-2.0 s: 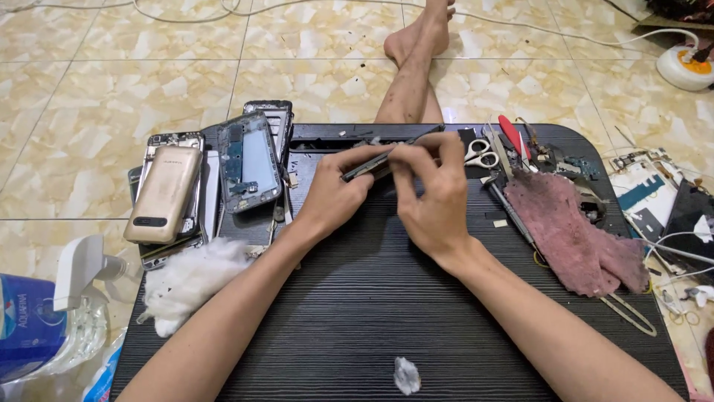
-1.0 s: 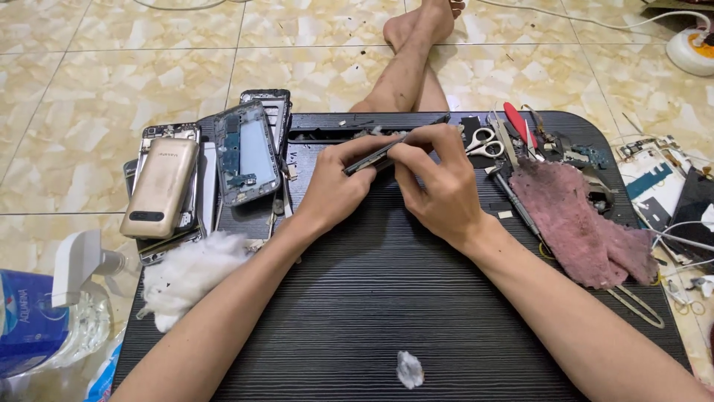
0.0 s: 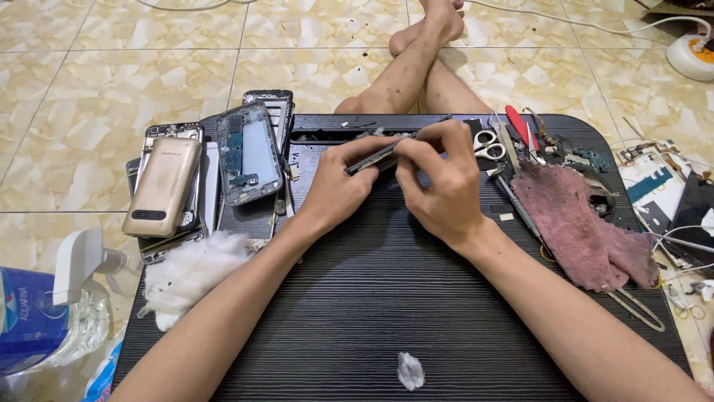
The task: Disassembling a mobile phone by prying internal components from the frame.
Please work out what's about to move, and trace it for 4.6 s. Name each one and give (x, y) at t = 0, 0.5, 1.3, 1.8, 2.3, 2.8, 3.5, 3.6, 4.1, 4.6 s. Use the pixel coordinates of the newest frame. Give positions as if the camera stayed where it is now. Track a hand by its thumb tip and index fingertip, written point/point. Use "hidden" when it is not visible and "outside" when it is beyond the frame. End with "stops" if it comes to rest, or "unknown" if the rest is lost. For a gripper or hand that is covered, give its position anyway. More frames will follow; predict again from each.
dark partly disassembled phone: (398, 147) (397, 141) (398, 137) (390, 137) stops
right hand: (404, 149)/(394, 148) (403, 143)/(390, 143) (407, 138)/(392, 132) (398, 138)/(385, 131) (395, 139)/(385, 139) (396, 136)/(386, 137) (397, 139)/(385, 137) (398, 139)/(385, 136) (399, 137)/(383, 136) (393, 141)/(379, 141)

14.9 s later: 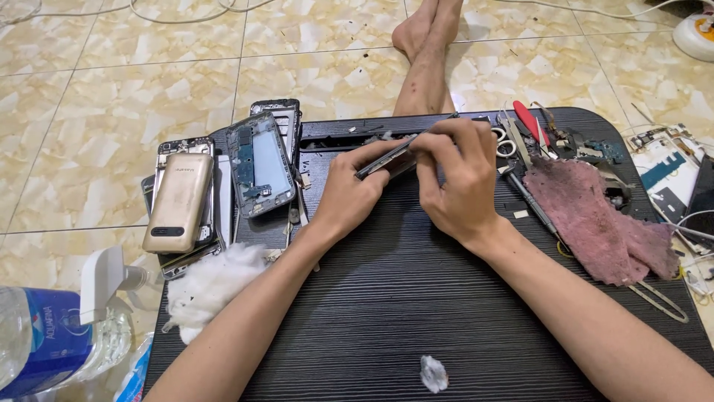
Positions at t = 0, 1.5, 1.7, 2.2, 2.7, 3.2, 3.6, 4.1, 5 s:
right hand: (420, 143)/(408, 144) (419, 145)/(404, 147) (414, 151)/(398, 155) (418, 149)/(400, 152) (422, 147)/(410, 146) (428, 140)/(419, 138) (431, 139)/(417, 142) (428, 138)/(418, 139) (423, 137)/(413, 137)

